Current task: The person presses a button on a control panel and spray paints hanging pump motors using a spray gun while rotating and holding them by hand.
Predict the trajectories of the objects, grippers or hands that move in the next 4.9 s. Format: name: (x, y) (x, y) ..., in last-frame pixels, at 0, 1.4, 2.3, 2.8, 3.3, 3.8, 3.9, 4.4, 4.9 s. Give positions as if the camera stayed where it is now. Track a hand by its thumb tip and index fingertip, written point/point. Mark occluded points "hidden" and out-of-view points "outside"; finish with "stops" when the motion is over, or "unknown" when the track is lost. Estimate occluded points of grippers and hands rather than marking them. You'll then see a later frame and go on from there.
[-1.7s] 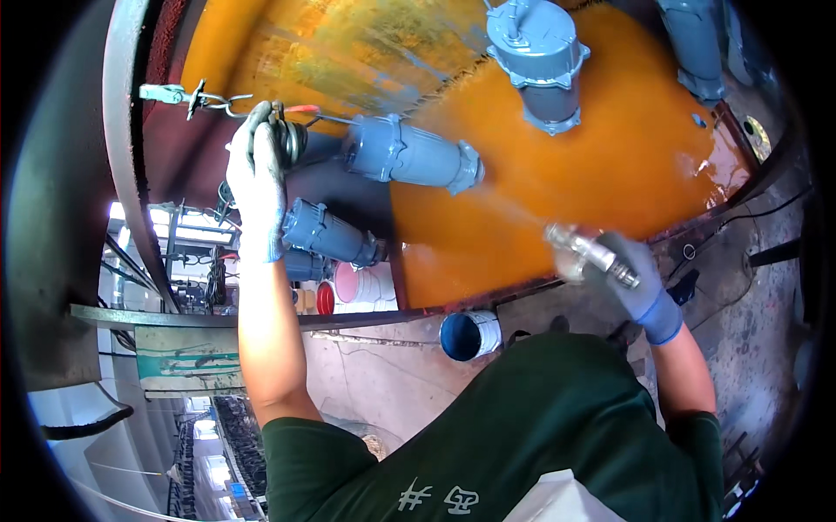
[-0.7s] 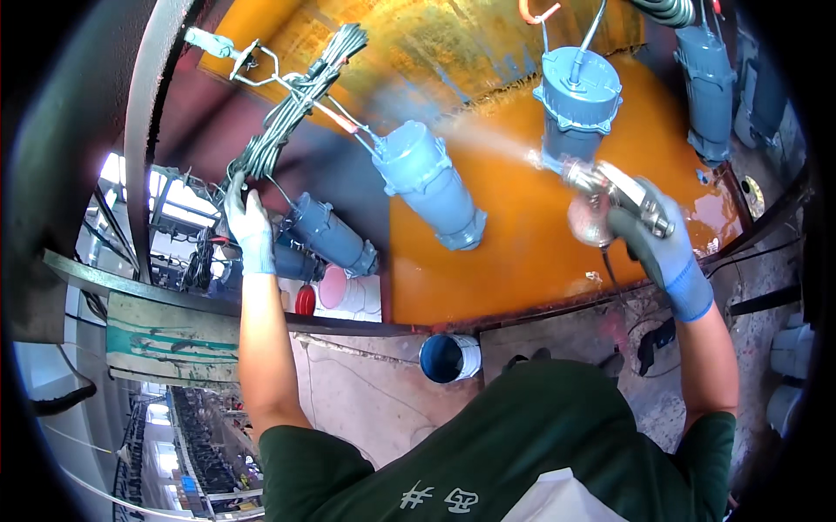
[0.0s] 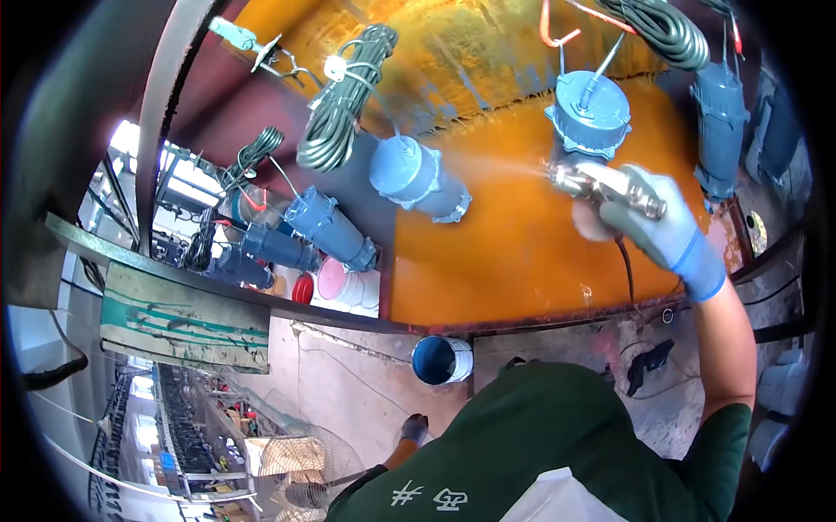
metal paint spray gun: (601, 189) (468, 58) (480, 170) (544, 194) (544, 262) (529, 278) (515, 304) (511, 298) (635, 271)
blue pump motor with coiled cable: (418, 177) (418, 177) (418, 177) (418, 177) (418, 177) (388, 204) (387, 205) (742, 183) (742, 183)
left hand: (424, 416)/(423, 416) (450, 413)/(452, 414) (439, 411)/(439, 409) (423, 405)/(425, 403) (386, 350)/(383, 342) (248, 209)/(232, 190) (251, 199)/(237, 180) (337, 312)/(327, 297) (433, 326)/(429, 310)
right hand: (603, 215)/(602, 203) (480, 79)/(467, 54) (484, 184)/(471, 157) (536, 214)/(542, 209) (534, 283)/(542, 280) (529, 287)/(534, 288) (516, 308)/(521, 309) (515, 309)/(519, 303) (628, 277)/(630, 275)

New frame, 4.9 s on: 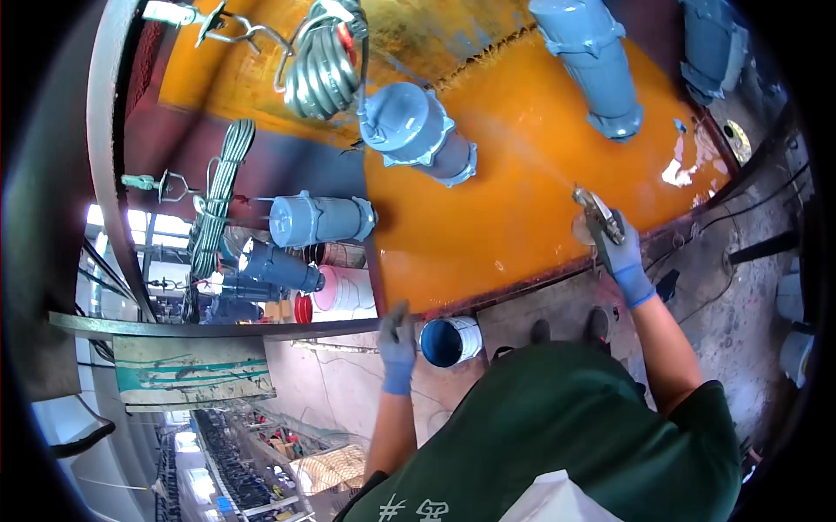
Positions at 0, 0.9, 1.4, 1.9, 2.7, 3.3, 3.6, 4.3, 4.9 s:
metal paint spray gun: (597, 215) (570, 244) (590, 185) (603, 241) (583, 198) (589, 183) (599, 185) (575, 202) (561, 203)
blue pump motor with coiled cable: (321, 219) (407, 144) (401, 138) (423, 147) (363, 184) stops
left hand: (406, 318)/(400, 304) (286, 200)/(262, 168) (267, 239)/(246, 223) (264, 179)/(234, 152) (374, 332)/(366, 324) (420, 401)/(415, 399) (438, 377)/(431, 371) (456, 409)/(451, 396) (452, 400)/(446, 392)
right hand: (590, 224)/(593, 222) (573, 259)/(583, 247) (585, 201)/(596, 200) (606, 250)/(611, 247) (575, 219)/(577, 216) (587, 191)/(589, 189) (593, 207)/(598, 200) (571, 214)/(568, 206) (557, 220)/(551, 212)

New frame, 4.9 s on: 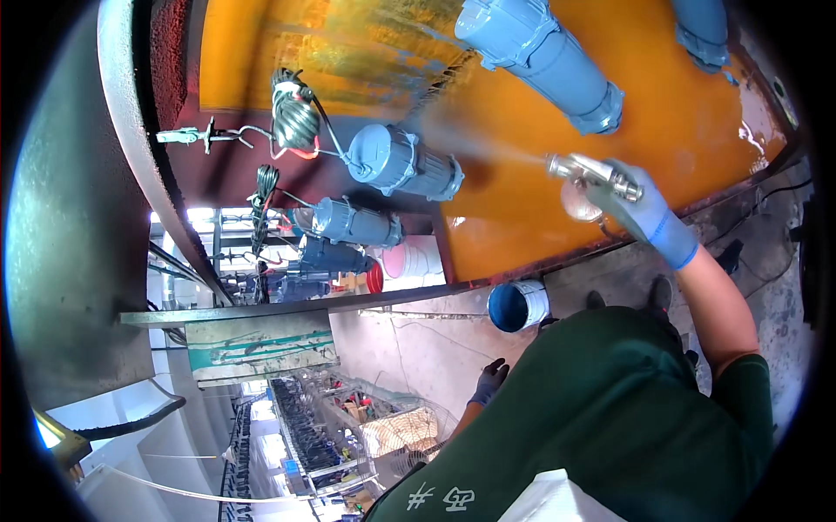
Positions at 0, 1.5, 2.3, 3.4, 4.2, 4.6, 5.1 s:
metal paint spray gun: (592, 177) (512, 154) (508, 193) (332, 154) (342, 132) (391, 144) (433, 149)
left hand: (507, 368)/(503, 360) (524, 371)/(522, 366) (522, 362)/(523, 358) (536, 367)/(541, 367) (535, 360)/(540, 361) (533, 363)/(539, 364) (525, 365)/(529, 364)
right hand: (587, 197)/(583, 187) (513, 178)/(515, 163) (511, 218)/(506, 194) (334, 167)/(335, 147) (341, 150)/(351, 124) (397, 161)/(382, 133) (430, 175)/(440, 149)

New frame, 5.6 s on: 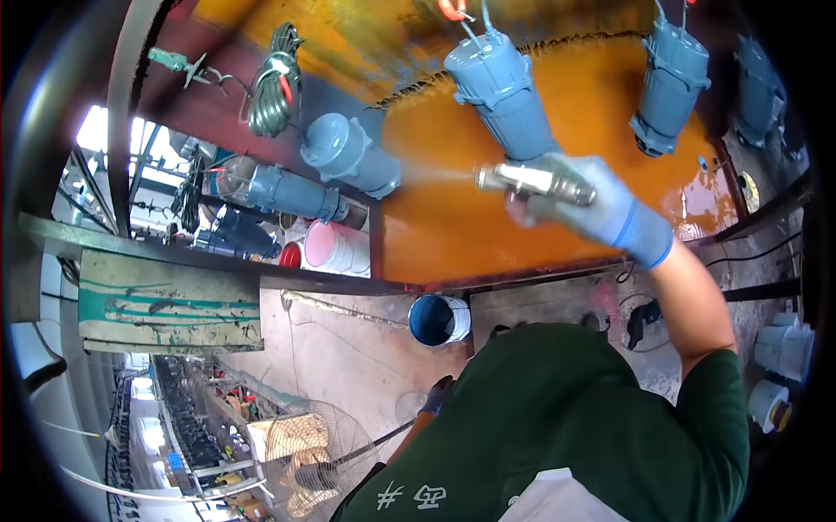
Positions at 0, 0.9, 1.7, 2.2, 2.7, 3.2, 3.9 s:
metal paint spray gun: (534, 184) (650, 257) (663, 223) (639, 230) (669, 165) (677, 167) (642, 221)
blue pump motor with coiled cable: (502, 97) (541, 111) (573, 105) (527, 93) (488, 94) (485, 113) (453, 120)
left hand: (456, 377)/(454, 372) outside outside (332, 57)/(339, 28) (270, 72)/(254, 61) (281, 87)/(269, 76) (276, 113)/(259, 99)
right hand: (536, 209)/(533, 188) (638, 271)/(640, 260) (658, 230)/(655, 225) (640, 243)/(639, 234) (664, 178)/(663, 169) (675, 190)/(673, 173) (644, 233)/(646, 232)

